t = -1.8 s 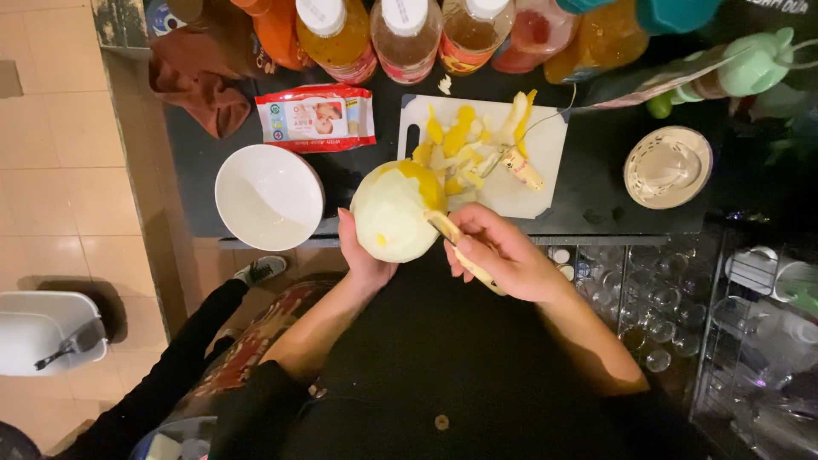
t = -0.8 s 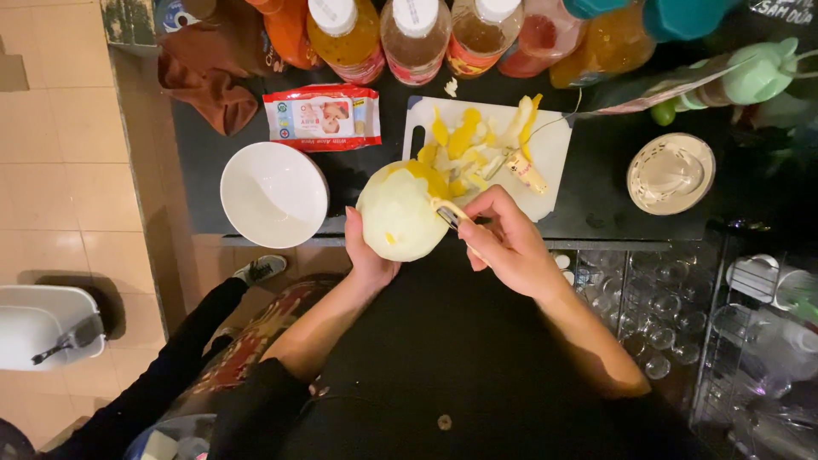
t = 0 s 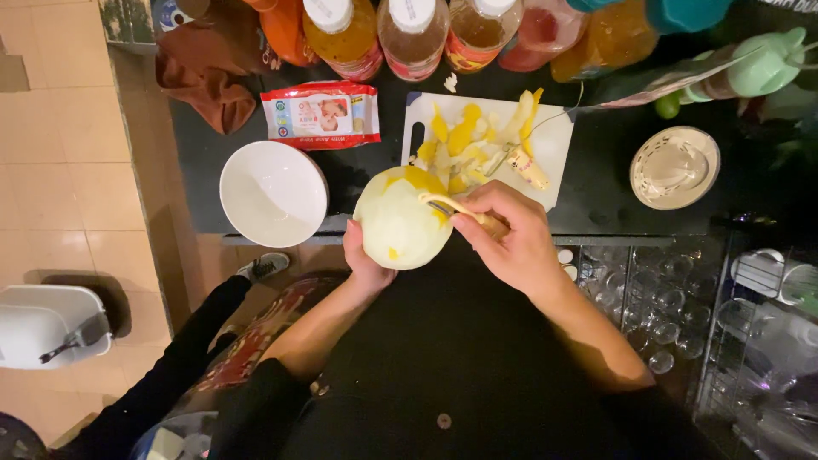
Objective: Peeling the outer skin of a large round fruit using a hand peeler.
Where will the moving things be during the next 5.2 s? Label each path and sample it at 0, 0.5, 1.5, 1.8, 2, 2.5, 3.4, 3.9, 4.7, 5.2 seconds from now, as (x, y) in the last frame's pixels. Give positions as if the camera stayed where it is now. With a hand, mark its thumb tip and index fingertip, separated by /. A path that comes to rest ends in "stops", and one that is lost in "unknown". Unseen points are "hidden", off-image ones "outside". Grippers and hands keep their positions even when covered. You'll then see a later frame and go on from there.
large partly peeled yellow fruit: (403, 218) (396, 218) (400, 247) (403, 239) (402, 235) (402, 232) (406, 230) (409, 246) (408, 242) (411, 240)
cream hand peeler: (461, 212) (453, 223) (479, 185) (478, 214) (472, 226) (477, 228) (460, 201) (466, 221) (451, 237) (451, 231)
left hand: (348, 218)/(389, 192) (341, 219)/(381, 193) (345, 279)/(377, 191) (352, 255)/(383, 182) (350, 250)/(386, 182) (348, 242)/(389, 180) (361, 251)/(395, 175) (367, 264)/(405, 188) (373, 257)/(402, 190) (379, 251)/(402, 190)
right hand: (457, 218)/(466, 211) (449, 228)/(462, 223) (475, 185)/(485, 183) (484, 226)/(490, 210) (468, 236)/(473, 224) (464, 244)/(453, 245) (475, 217)/(473, 196) (466, 234)/(467, 228) (459, 246)/(463, 256) (457, 240)/(467, 256)

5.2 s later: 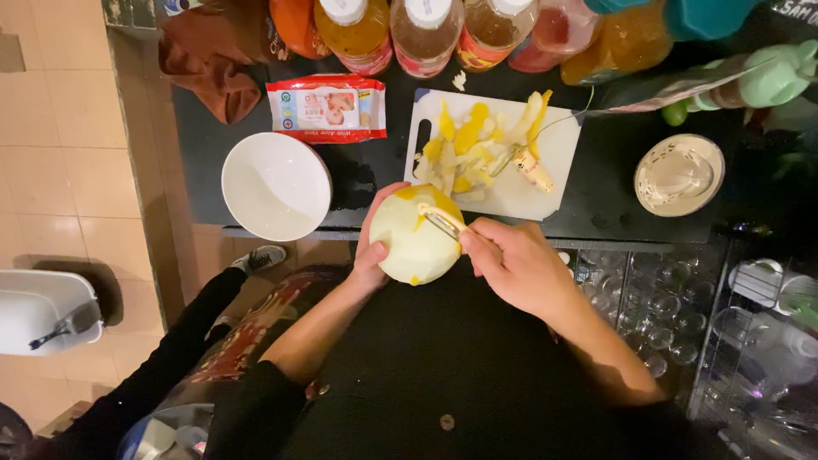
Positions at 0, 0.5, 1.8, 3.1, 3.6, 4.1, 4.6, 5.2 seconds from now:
large partly peeled yellow fruit: (417, 235) (413, 234) (402, 221) (408, 228) (418, 239) (390, 202) stops
cream hand peeler: (458, 227) (454, 222) (454, 237) (457, 210) (499, 170) (484, 203) (453, 223) (445, 220)
left hand: (384, 245)/(408, 184) (383, 245)/(400, 186) (363, 238)/(383, 176) (377, 247)/(388, 181) (382, 255)/(406, 187) (330, 208)/(375, 174) (341, 216)/(370, 170) (347, 217)/(372, 171)
right hand: (464, 237)/(473, 254) (456, 233)/(464, 237) (454, 245)/(452, 235) (459, 222)/(460, 215) (482, 192)/(483, 190) (497, 212)/(479, 215) (456, 231)/(458, 216) (455, 231)/(446, 233)

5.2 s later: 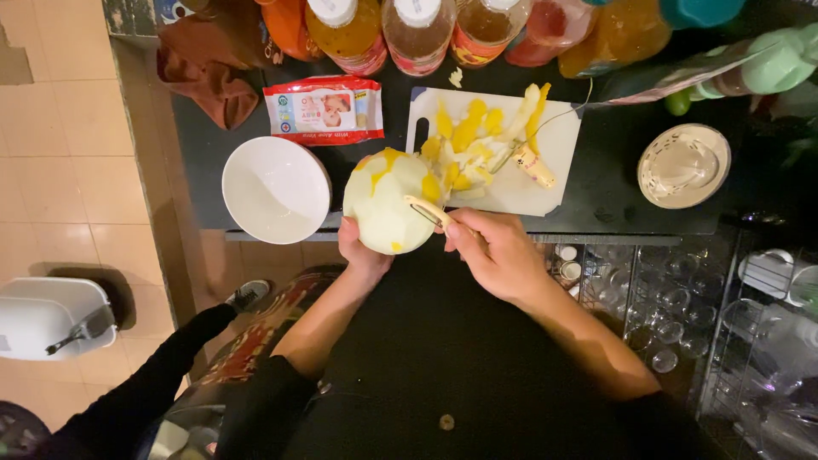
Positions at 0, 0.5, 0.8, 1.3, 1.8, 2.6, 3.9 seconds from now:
large partly peeled yellow fruit: (392, 202) (395, 208) (392, 212) (396, 205) (397, 209) (374, 217) (395, 208)
cream hand peeler: (441, 218) (452, 210) (455, 218) (450, 217) (449, 202) (495, 192) (500, 201)
left hand: (343, 218)/(368, 171) (351, 229)/(369, 174) (345, 231)/(370, 172) (342, 215)/(374, 186) (357, 221)/(380, 188) (313, 221)/(369, 179) (339, 203)/(390, 179)
right hand: (451, 230)/(443, 232) (453, 220)/(456, 207) (458, 224)/(456, 210) (451, 228)/(453, 213) (454, 211)/(456, 200) (494, 188)/(498, 178) (507, 174)/(486, 183)

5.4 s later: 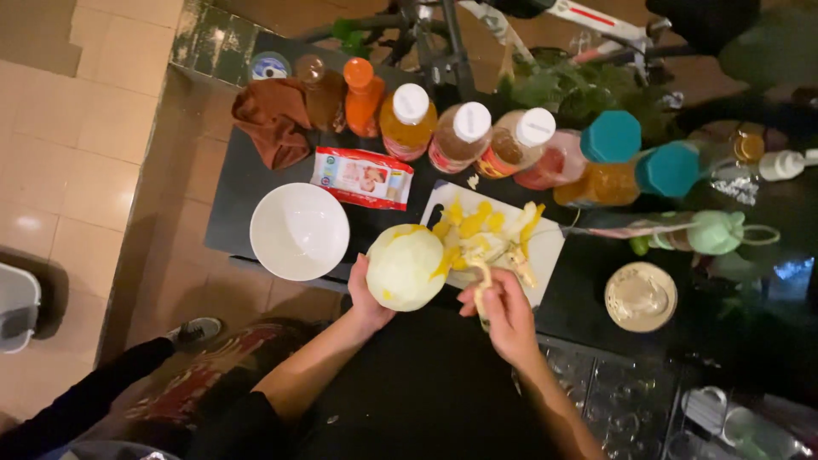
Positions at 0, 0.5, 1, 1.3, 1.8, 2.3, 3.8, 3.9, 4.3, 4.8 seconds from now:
large partly peeled yellow fruit: (406, 267) (402, 262) (404, 261) (403, 261) (400, 269) (401, 283) (413, 273) stops
cream hand peeler: (482, 289) (450, 282) (453, 276) (451, 270) (489, 245) (505, 279) (472, 293) (475, 292) (465, 288) (465, 292)
left hand: (358, 252)/(405, 238) (355, 255)/(396, 239) (359, 260)/(389, 239) (361, 259)/(391, 239) (346, 260)/(403, 233) (350, 253)/(422, 248) stops
right hand: (495, 286)/(480, 276) (450, 292)/(462, 281) (450, 286)/(463, 275) (449, 277)/(459, 272) (490, 259)/(494, 257) (514, 260)/(502, 265) (463, 304)/(466, 288) (464, 301)/(466, 287) (460, 296)/(459, 297) (458, 299)/(473, 301)

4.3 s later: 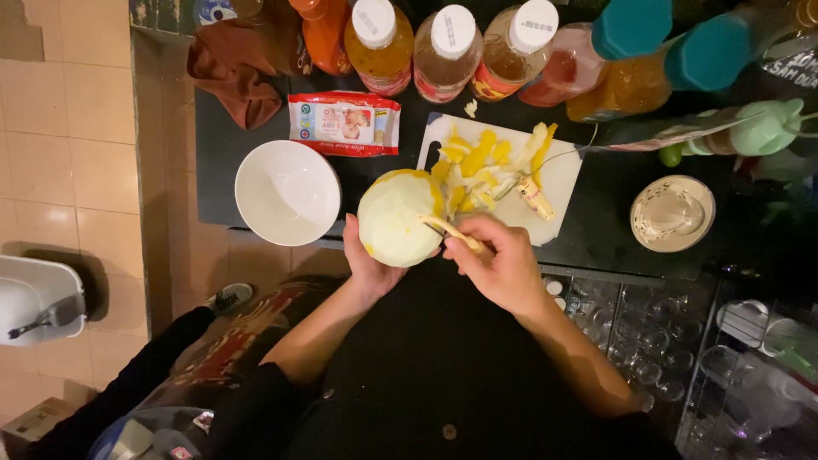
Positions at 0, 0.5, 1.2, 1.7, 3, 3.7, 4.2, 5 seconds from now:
large partly peeled yellow fruit: (401, 218) (404, 221) (403, 237) (403, 227) (405, 240) (402, 226) (400, 221) (401, 192)
cream hand peeler: (454, 234) (454, 238) (469, 231) (452, 239) (476, 216) (464, 246) (472, 228) (518, 206)
left hand: (343, 212)/(406, 190) (351, 213)/(404, 191) (346, 234)/(404, 201) (352, 220)/(408, 200) (354, 251)/(406, 208) (349, 224)/(403, 197) (349, 215)/(406, 192) (343, 182)/(404, 162)
right hand: (449, 243)/(450, 243) (446, 247)/(464, 246) (467, 237)/(475, 239) (454, 248)/(454, 235) (469, 226)/(477, 218) (455, 254)/(457, 241) (468, 235)/(459, 241) (529, 190)/(511, 181)

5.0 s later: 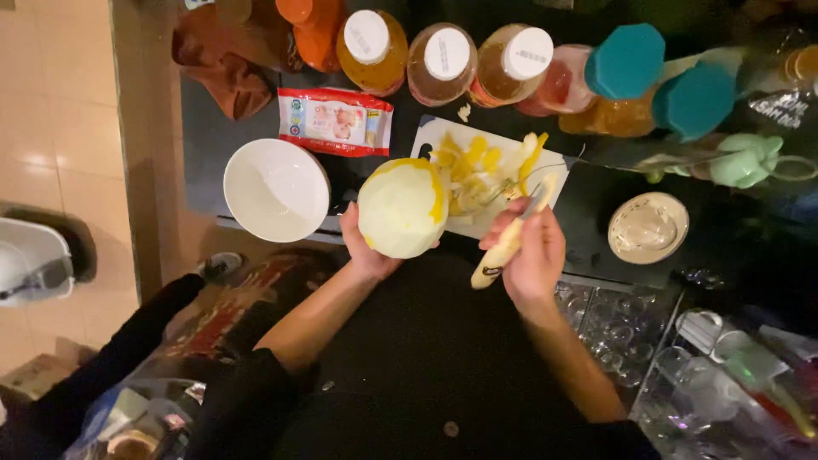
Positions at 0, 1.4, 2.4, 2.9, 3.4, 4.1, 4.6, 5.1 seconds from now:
large partly peeled yellow fruit: (403, 208) (429, 182) (422, 193) (412, 203) (414, 222) (421, 246) (428, 232) (422, 224)
cream hand peeler: (510, 236) (498, 187) (484, 178) (466, 187) (468, 217) (464, 211) (517, 194) (524, 205)
left hand: (348, 198)/(407, 178) (377, 181)/(418, 156) (380, 199)/(415, 173) (371, 215)/(409, 176) (366, 219)/(419, 189) (378, 249)/(415, 212) (396, 236)/(418, 197) (361, 211)/(435, 193)
right hand: (521, 224)/(506, 212) (506, 204)/(510, 181) (492, 199)/(499, 175) (474, 213)/(479, 193) (476, 241)/(483, 222) (474, 239)/(479, 218) (522, 210)/(526, 200) (523, 227)/(520, 215)

